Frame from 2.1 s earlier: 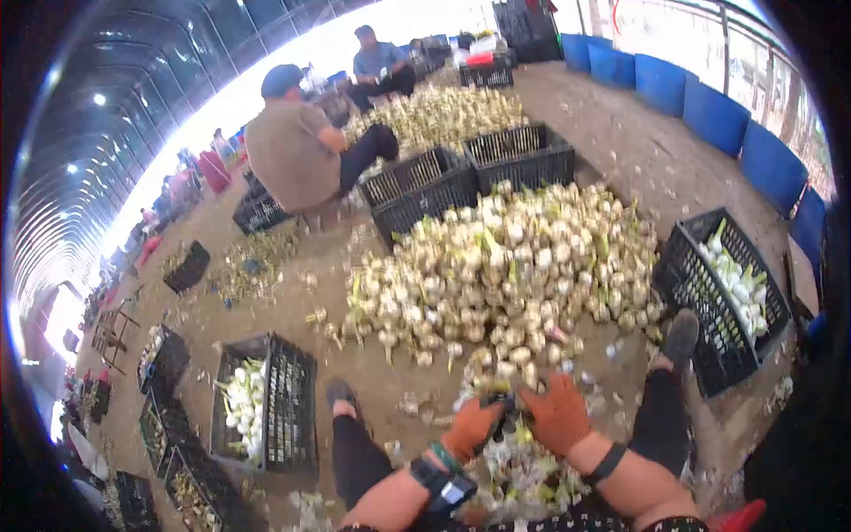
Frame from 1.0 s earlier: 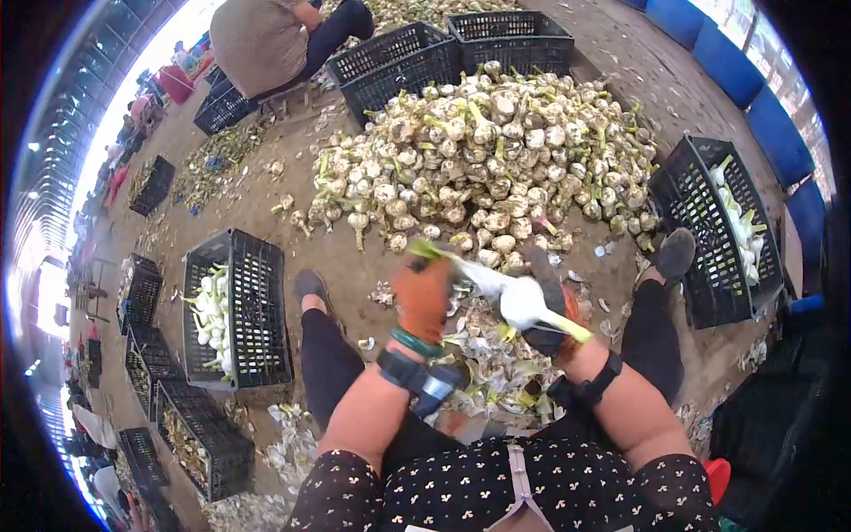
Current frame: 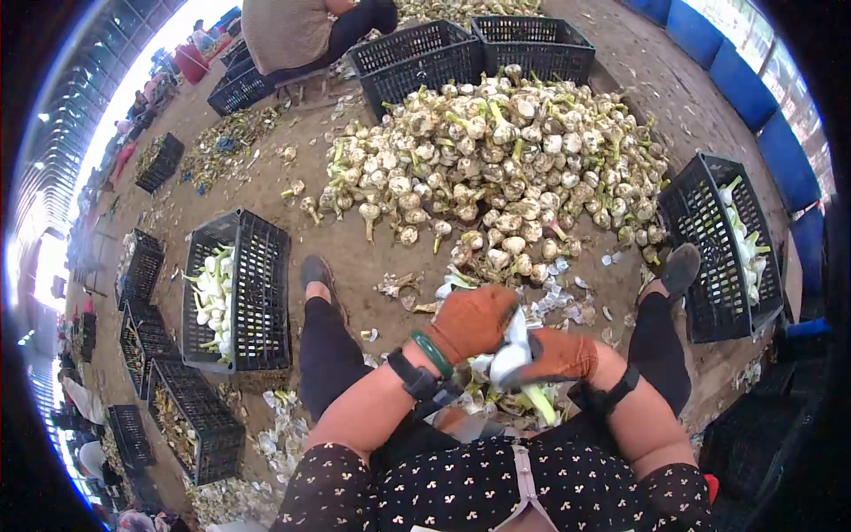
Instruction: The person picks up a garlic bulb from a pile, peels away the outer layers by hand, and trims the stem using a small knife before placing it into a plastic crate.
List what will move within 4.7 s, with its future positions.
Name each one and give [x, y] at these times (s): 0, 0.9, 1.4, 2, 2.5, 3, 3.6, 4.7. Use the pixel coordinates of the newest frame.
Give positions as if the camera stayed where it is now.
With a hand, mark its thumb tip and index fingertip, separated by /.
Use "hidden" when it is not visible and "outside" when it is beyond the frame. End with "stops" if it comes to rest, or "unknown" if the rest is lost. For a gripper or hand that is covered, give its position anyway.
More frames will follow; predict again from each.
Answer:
garlic bulb with stem: [512, 364] [477, 271] [547, 302] [743, 178] hidden hidden hidden hidden
garlic bulb with stem: hidden hidden hidden [552, 194] [538, 196] [581, 272] [540, 289] [551, 283]
small knife: hidden hidden hidden [438, 414] [434, 369] [516, 301] [518, 294] [505, 287]
left hand: [506, 320]/[510, 298] [491, 307]/[499, 295] [523, 343]/[519, 317] [459, 390]/[468, 386] [449, 336]/[458, 332] [509, 302]/[520, 288] [522, 294]/[530, 297] [516, 295]/[518, 294]
right hand: [509, 372]/[500, 353] [551, 336]/[534, 312] [545, 313]/[546, 275] [548, 196]/[558, 181] [563, 180]/[545, 182] [576, 294]/[576, 258] [540, 309]/[540, 268] [536, 308]/[551, 264]

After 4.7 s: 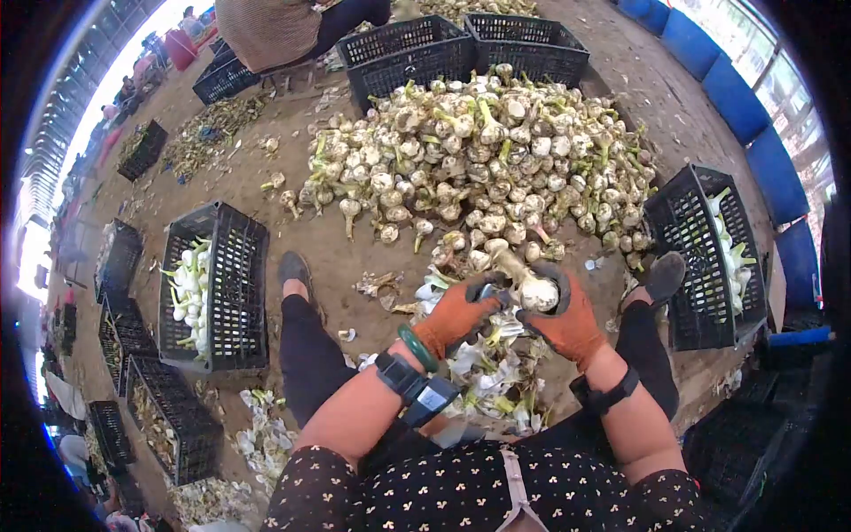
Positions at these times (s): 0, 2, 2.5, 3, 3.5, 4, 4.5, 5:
garlic bulb with stem: [537, 291] [516, 299] [527, 301] [529, 311] [523, 336] [522, 335] [522, 316] [507, 368]
left hand: [500, 301]/[502, 300] [461, 270]/[453, 261] [501, 305]/[498, 271] [503, 325]/[510, 295] [499, 338]/[507, 317] [493, 341]/[507, 317] [500, 328]/[502, 304] [490, 343]/[499, 323]
right hand: [522, 317]/[538, 271] [513, 317]/[508, 296] [529, 304]/[519, 287] [527, 309]/[520, 298] [522, 340]/[513, 319] [515, 353]/[513, 318] [519, 315]/[509, 299] [507, 382]/[494, 344]

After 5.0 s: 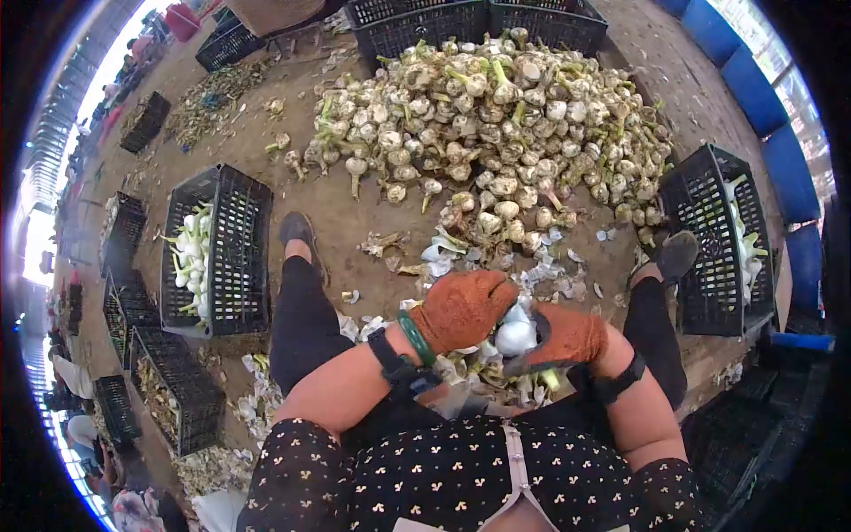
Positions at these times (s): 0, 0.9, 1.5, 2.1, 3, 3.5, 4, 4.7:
garlic bulb with stem: [516, 335] [179, 214] hidden hidden hidden hidden hidden hidden
garlic bulb with stem: hidden hidden hidden [556, 222] [545, 252] [545, 241] [539, 258] [509, 322]
small knife: hidden [267, 273] [385, 305] [493, 253] [503, 256] hidden hidden hidden
left hand: [498, 308]/[509, 287] [251, 243]/[233, 227] [388, 280]/[399, 272] [494, 258]/[505, 250] [506, 263]/[508, 249] [509, 265]/[514, 245] [473, 275]/[468, 250] [493, 284]/[501, 265]
right hand: [515, 350]/[502, 309] [519, 288]/[528, 271] [492, 194]/[516, 170] [545, 246]/[551, 208] [545, 269]/[542, 232] [566, 226]/[532, 220] [572, 229]/[537, 231] [511, 342]/[493, 320]

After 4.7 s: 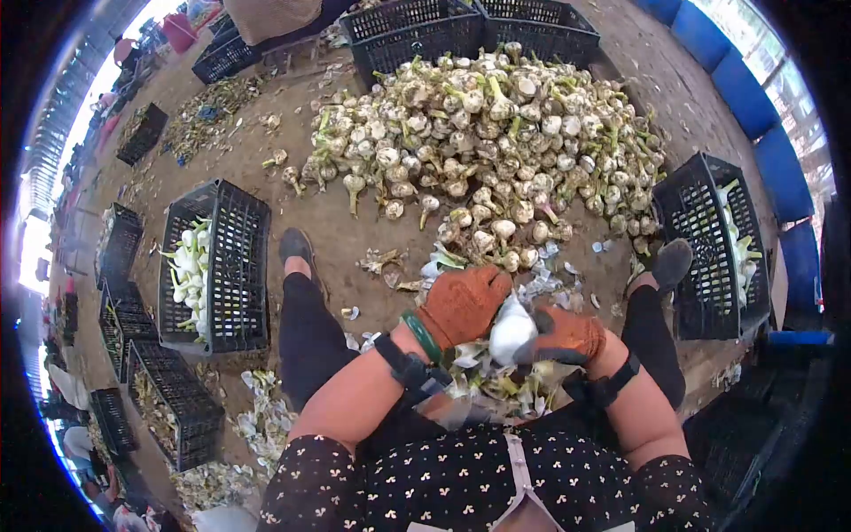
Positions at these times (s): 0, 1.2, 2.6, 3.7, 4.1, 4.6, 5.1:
garlic bulb with stem: [512, 336] [496, 302] [654, 255] hidden hidden hidden hidden
garlic bulb with stem: hidden hidden hidden [573, 211] [636, 251] [543, 267] [541, 282]
small knife: hidden hidden [501, 339] hidden hidden [464, 297] hidden
left hand: [495, 300]/[502, 281] [498, 314]/[512, 297] [520, 352]/[511, 303] [447, 353]/[448, 346] [468, 358]/[465, 349] [462, 309]/[481, 278] [506, 297]/[513, 276]
right hand: [514, 356]/[495, 335] [555, 280]/[548, 253] [669, 261]/[654, 240] [589, 210]/[568, 202] [652, 273]/[634, 246] [531, 308]/[531, 233] [516, 326]/[534, 263]

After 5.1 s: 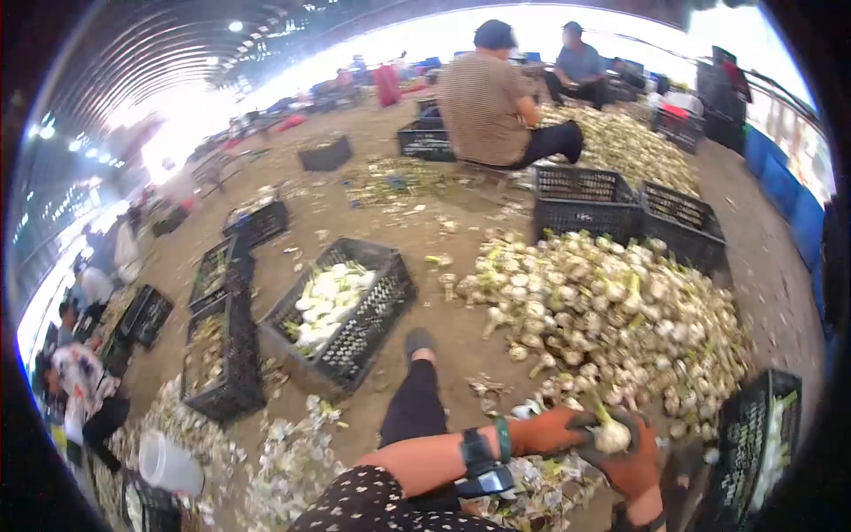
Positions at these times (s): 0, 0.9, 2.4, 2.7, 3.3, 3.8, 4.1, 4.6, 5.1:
garlic bulb with stem: [612, 435] [606, 445] [620, 430] [612, 450] [593, 449] [583, 441] [588, 412] [656, 440] hidden
left hand: [585, 438]/[594, 428] [587, 437]/[589, 430] [595, 449]/[608, 434] [556, 378]/[564, 380] [567, 445]/[572, 439] [578, 456]/[577, 426] [574, 436]/[584, 422] [591, 452]/[591, 451] [491, 481]/[495, 484]
right hand: [584, 456]/[614, 420] [593, 456]/[620, 430] [638, 424]/[623, 412] [636, 418]/[611, 433] [589, 467]/[587, 448] [585, 453]/[589, 429] [634, 428]/[630, 420] [672, 429]/[667, 417] [639, 399]/[647, 396]

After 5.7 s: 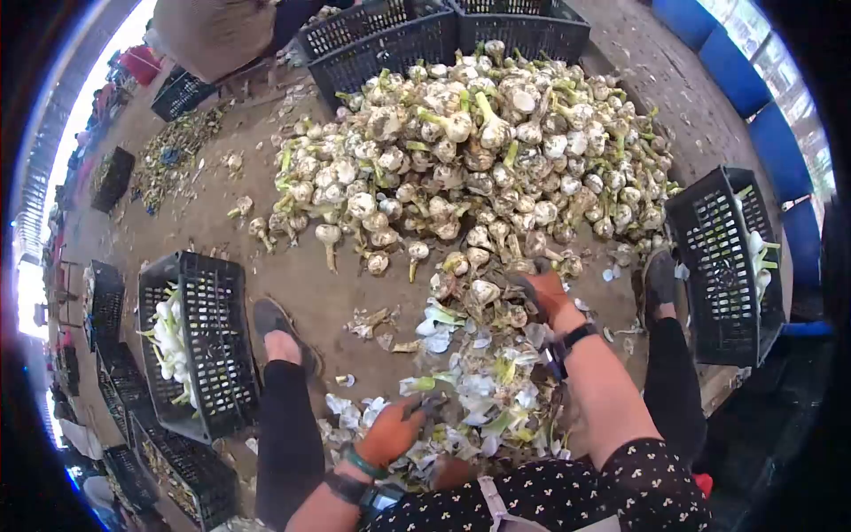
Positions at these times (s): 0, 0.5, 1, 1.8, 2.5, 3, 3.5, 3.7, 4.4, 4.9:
garlic bulb with stem: [524, 271] [583, 401] [566, 387] [567, 377] [578, 350] [567, 395] [563, 367] [551, 359] [512, 380] [509, 358]
small knife: [425, 403] [532, 401] [533, 385] hidden hidden hidden hidden hidden hidden hidden
left hand: [423, 413]/[424, 398] [528, 417]/[535, 383] [539, 394]/[539, 386] [534, 390]/[525, 361] [540, 373]/[537, 350] [461, 352]/[464, 342] [547, 415]/[528, 397] [544, 405]/[523, 365] [518, 429]/[523, 383] [531, 394]/[518, 359]
right hand: [516, 273]/[528, 258] [567, 429]/[594, 364] [557, 418]/[569, 372] [547, 405]/[567, 341] [592, 381]/[565, 356] [525, 400]/[505, 356] [574, 372]/[554, 355] [556, 372]/[549, 350] [564, 393]/[578, 369] [571, 394]/[583, 361]

